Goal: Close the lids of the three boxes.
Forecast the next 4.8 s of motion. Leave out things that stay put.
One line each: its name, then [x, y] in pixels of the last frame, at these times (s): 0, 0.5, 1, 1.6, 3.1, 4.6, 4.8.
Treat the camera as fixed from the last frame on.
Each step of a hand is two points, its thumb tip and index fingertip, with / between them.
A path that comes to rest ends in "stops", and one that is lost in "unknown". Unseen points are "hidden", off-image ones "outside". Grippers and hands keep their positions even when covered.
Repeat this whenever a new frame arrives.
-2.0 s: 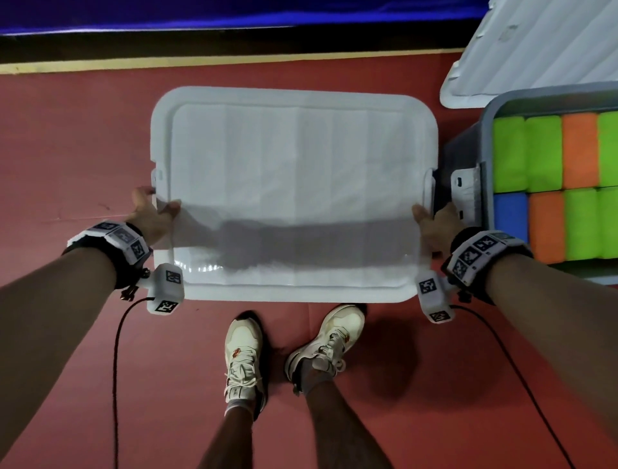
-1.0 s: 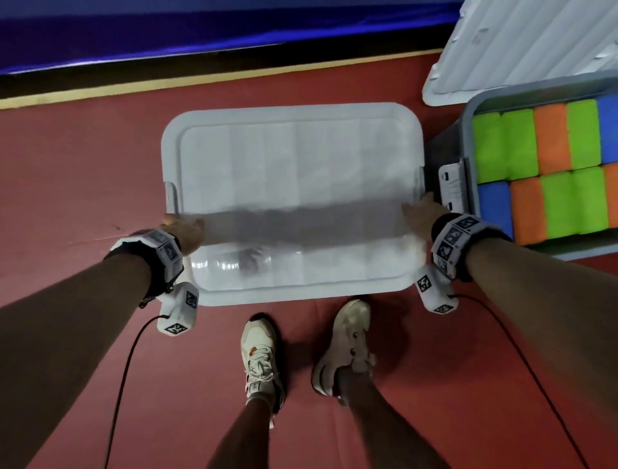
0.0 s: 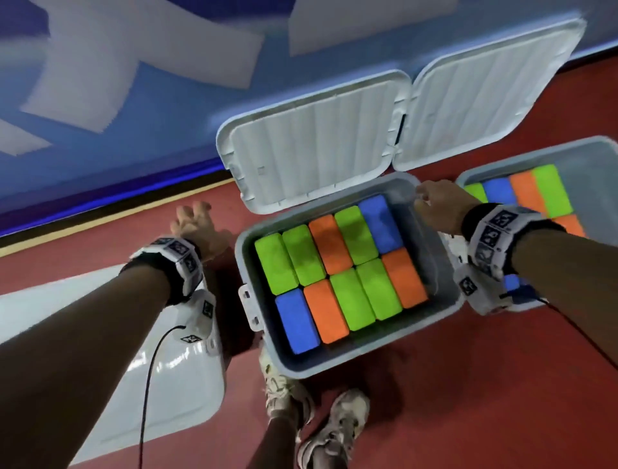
white plastic box lid: [317, 141] [323, 144] [320, 159] [323, 199] [336, 258] [346, 280] [364, 278]
left hand: [227, 234]/[205, 212] [249, 142]/[238, 108] [266, 165]/[264, 156] [264, 233]/[273, 214] [269, 307]/[233, 326] [295, 314]/[266, 305] [351, 278]/[334, 257]
right hand: [418, 204]/[418, 201] [376, 145]/[382, 125] [408, 143]/[409, 107] [425, 168]/[417, 143] [420, 231]/[447, 213] [439, 273]/[441, 272] [453, 256]/[453, 258]

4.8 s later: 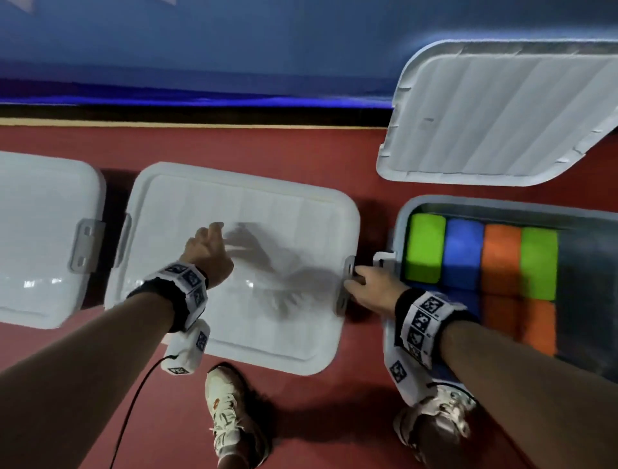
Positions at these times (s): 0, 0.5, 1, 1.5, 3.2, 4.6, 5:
white plastic box lid: [502, 111] [502, 111] [506, 113] [513, 141] [477, 272] stops
left hand: [213, 255]/[214, 228] [464, 103]/[451, 72] [462, 80]/[467, 53] [471, 133]/[480, 122] [398, 286]/[367, 283] [402, 292]/[392, 286] [401, 280]/[372, 296]
right hand: [343, 282]/[351, 286] outside [608, 182]/[614, 157] outside outside outside outside

